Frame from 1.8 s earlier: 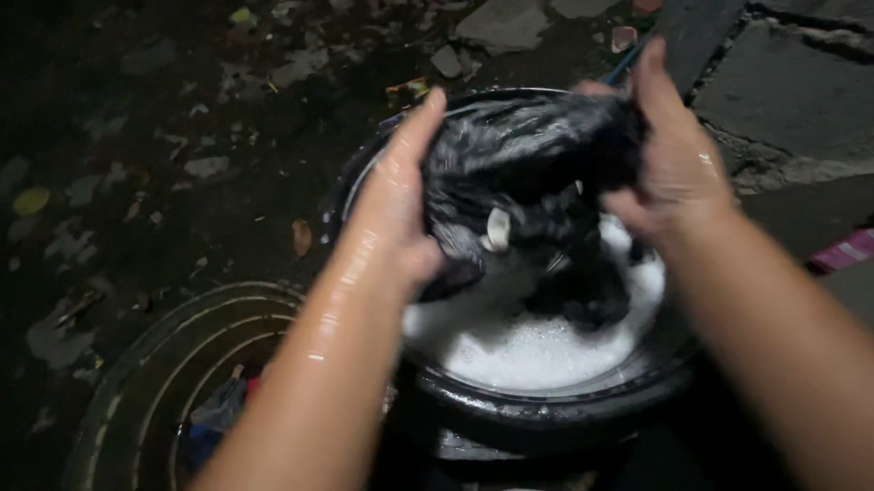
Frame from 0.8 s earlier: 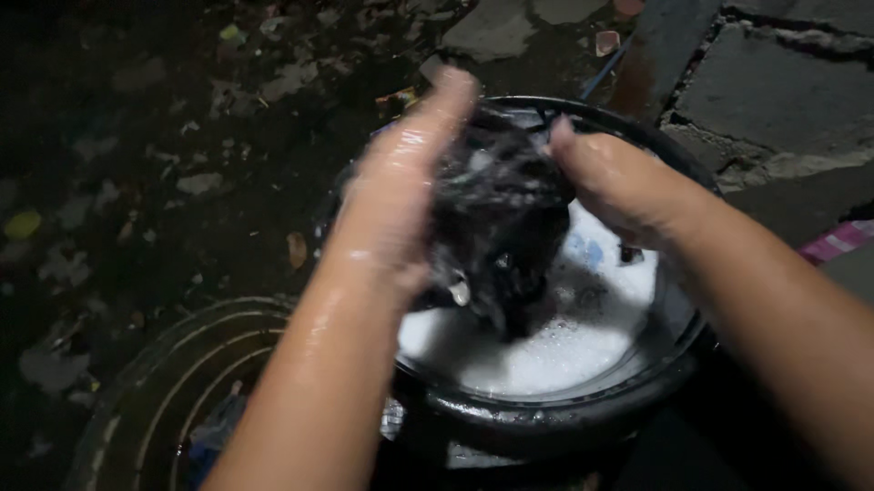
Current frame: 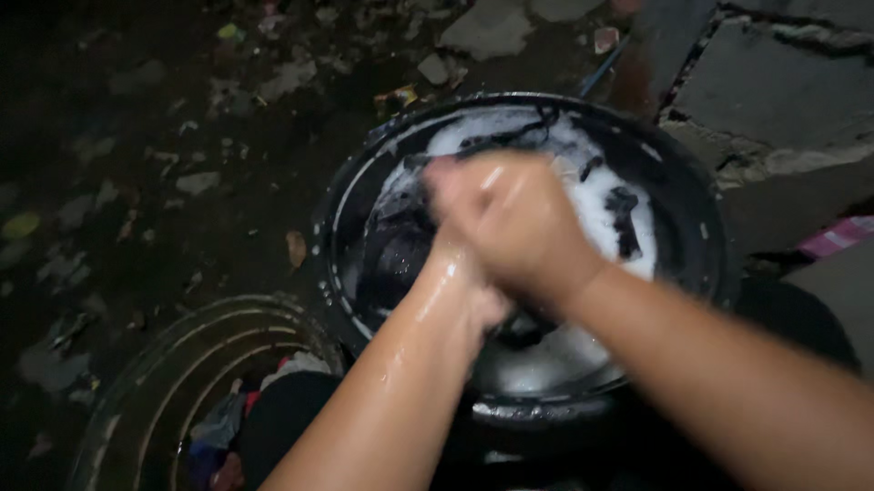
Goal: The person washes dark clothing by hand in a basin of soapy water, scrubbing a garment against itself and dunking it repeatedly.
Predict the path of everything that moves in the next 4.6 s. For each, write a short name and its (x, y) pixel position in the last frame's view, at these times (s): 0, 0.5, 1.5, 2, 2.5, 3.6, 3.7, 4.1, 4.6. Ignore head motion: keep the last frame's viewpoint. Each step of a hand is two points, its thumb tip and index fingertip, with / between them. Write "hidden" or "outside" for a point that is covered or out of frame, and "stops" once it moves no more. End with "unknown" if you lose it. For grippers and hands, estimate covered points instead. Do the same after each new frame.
wet black garment: (526, 325) (484, 191) (529, 243) (528, 298) (562, 320) (554, 305) (526, 337) (519, 351) (511, 202)
left hand: (479, 170)/(527, 187) (375, 37)/(457, 70) (487, 149)/(543, 172) (546, 227)/(559, 251) (537, 338)/(538, 311) (531, 196)/(560, 203) (489, 194)/(521, 200) (484, 191)/(542, 191) (458, 83)/(481, 92)
right hand: (446, 174)/(480, 215) (541, 157)/(552, 176) (594, 76)/(564, 124) (506, 197)/(523, 229) (544, 327)/(527, 301) (519, 148)/(531, 184) (457, 228)/(466, 238) (448, 248)/(483, 270) (565, 149)/(553, 172)

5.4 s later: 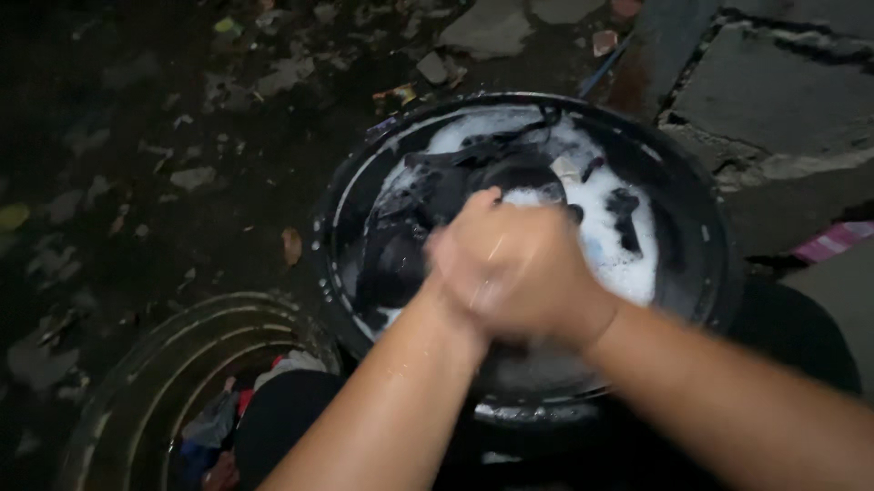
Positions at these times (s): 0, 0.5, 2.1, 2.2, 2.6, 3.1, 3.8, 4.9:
wet black garment: (516, 352) (511, 232) (549, 184) (516, 338) (512, 356) (509, 127) (544, 296) (564, 268)
left hand: (485, 188)/(537, 198) (402, 97)/(452, 121) (472, 110)/(527, 127) (491, 134)/(542, 144) (562, 173)/(575, 203) outside/(474, 1) (544, 149)/(570, 154) (537, 183)/(558, 190)
right hand: (444, 253)/(466, 268) (547, 186)/(545, 195) (564, 116)/(556, 135) (483, 177)/(502, 186) (476, 173)/(500, 209) (512, 249)/(509, 235) (529, 166)/(535, 174) (512, 98)/(519, 141)

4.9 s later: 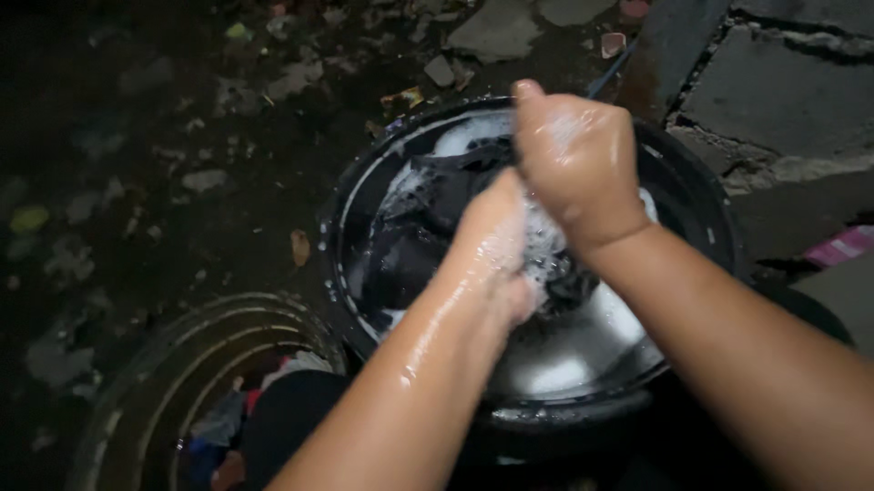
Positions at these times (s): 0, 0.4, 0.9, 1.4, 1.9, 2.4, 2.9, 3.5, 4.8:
wet black garment: (553, 266) (539, 239) (574, 176) (541, 309) (551, 279) (543, 299) (536, 316) (531, 304) (544, 324)
left hand: (526, 182)/(547, 188) (473, 127)/(504, 158) (477, 115)/(495, 169) (514, 141)/(556, 177) (532, 163)/(564, 194) (487, 175)/(520, 181) (526, 175)/(573, 197) (522, 262)/(527, 265) (518, 211)/(549, 225)
right hand: (489, 99)/(499, 142) (542, 118)/(533, 123) outside/(617, 26) (476, 144)/(490, 187) (534, 146)/(534, 152) (447, 196)/(458, 232) (471, 180)/(497, 210) (563, 329)/(578, 330) (507, 216)/(515, 231)

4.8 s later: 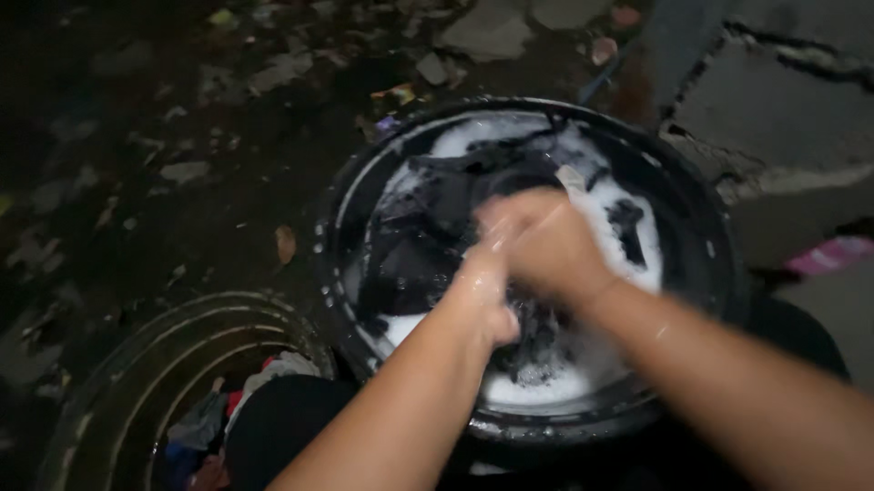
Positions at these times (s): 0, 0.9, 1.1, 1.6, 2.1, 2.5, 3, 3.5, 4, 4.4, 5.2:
wet black garment: (538, 334) (534, 365) (530, 362) (508, 379) (515, 383) (494, 274) (531, 349) (560, 294) (524, 327) (564, 337) (533, 286)
left hand: (510, 219)/(541, 233) (490, 209)/(543, 224) (484, 215)/(537, 228) (461, 209)/(512, 207) (471, 235)/(521, 215) (449, 177)/(510, 189) (491, 217)/(535, 224) (555, 283)/(548, 283) (502, 261)/(509, 268) (540, 192)/(577, 214) (519, 150)/(524, 180)
right hand: (500, 226)/(507, 241) (440, 271)/(465, 280) (440, 264)/(456, 281) (465, 239)/(483, 267) (441, 279)/(470, 296) (556, 233)/(561, 235) (456, 218)/(472, 256) (541, 191)/(550, 200) (557, 281)/(550, 279) (516, 167)/(527, 218) (541, 197)/(547, 217)

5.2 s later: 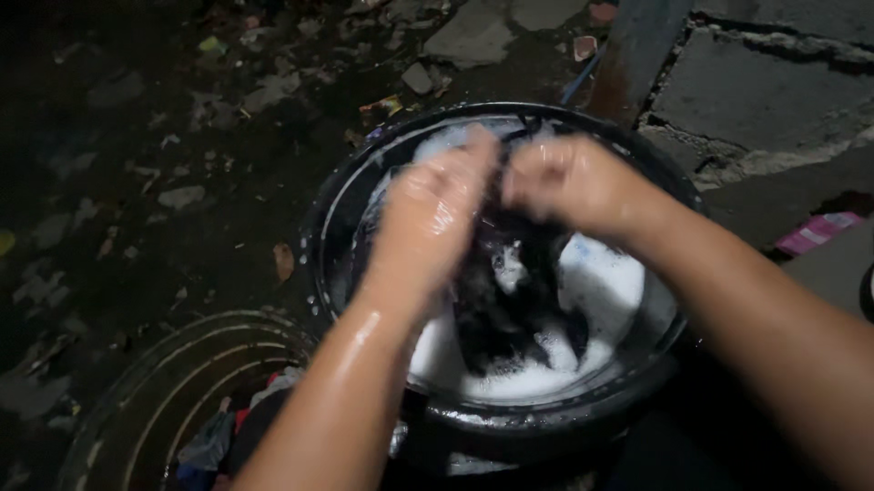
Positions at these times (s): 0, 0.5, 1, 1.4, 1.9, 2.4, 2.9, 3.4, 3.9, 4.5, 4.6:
wet black garment: (508, 280) (534, 331) (522, 276) (511, 246) (493, 369) (491, 214) (515, 293) (529, 256) (466, 171) (502, 331) (500, 343)
left hand: (482, 148)/(493, 177) (510, 206)/(533, 212) (486, 172)/(515, 207) (453, 160)/(497, 172) (463, 208)/(491, 231) (364, 105)/(391, 84) (472, 194)/(506, 200) (491, 169)/(502, 171) (288, 73)/(367, 61) (493, 201)/(525, 206) (481, 204)/(515, 209)
right hand: (512, 192)/(521, 212) (456, 162)/(476, 203) (519, 158)/(504, 193) (510, 90)/(501, 158) (439, 240)/(445, 258) (511, 212)/(493, 222) (455, 195)/(463, 183) (537, 162)/(533, 163) (546, 150)/(517, 145) (453, 217)/(463, 221) (443, 242)/(455, 239)

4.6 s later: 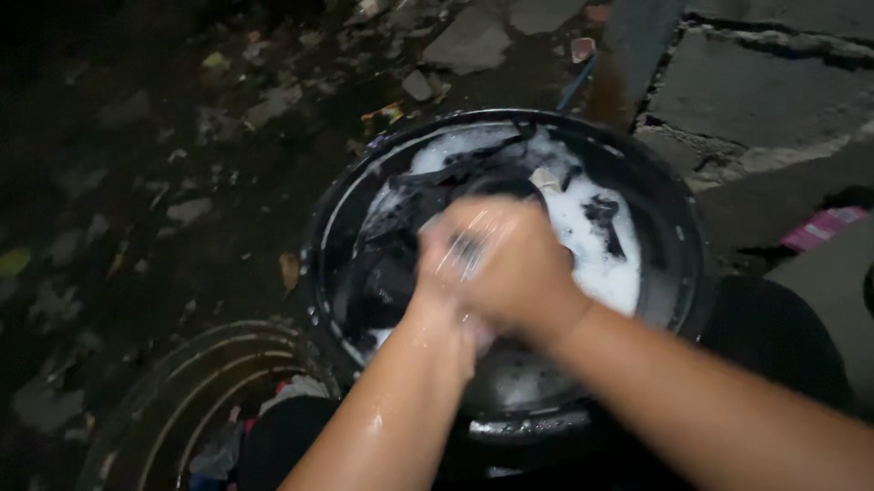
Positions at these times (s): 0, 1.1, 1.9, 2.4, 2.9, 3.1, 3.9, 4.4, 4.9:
wet black garment: (505, 346) (508, 364) (508, 194) (509, 222) (509, 246) (546, 190) (555, 263) (501, 241) (526, 351)
left hand: (488, 207)/(522, 212) (479, 227)/(516, 240) (410, 152)/(478, 149) (487, 195)/(517, 207) (481, 162)/(480, 215) (458, 163)/(502, 189) (564, 242)/(534, 267) (370, 156)/(431, 166) (521, 193)/(543, 207)
right hand: (449, 245)/(461, 242) (424, 238)/(452, 273) (505, 142)/(478, 123) (415, 259)/(437, 278) (532, 151)/(538, 158) outside/(568, 35) (508, 96)/(517, 142) (570, 152)/(527, 169) (472, 215)/(490, 240)

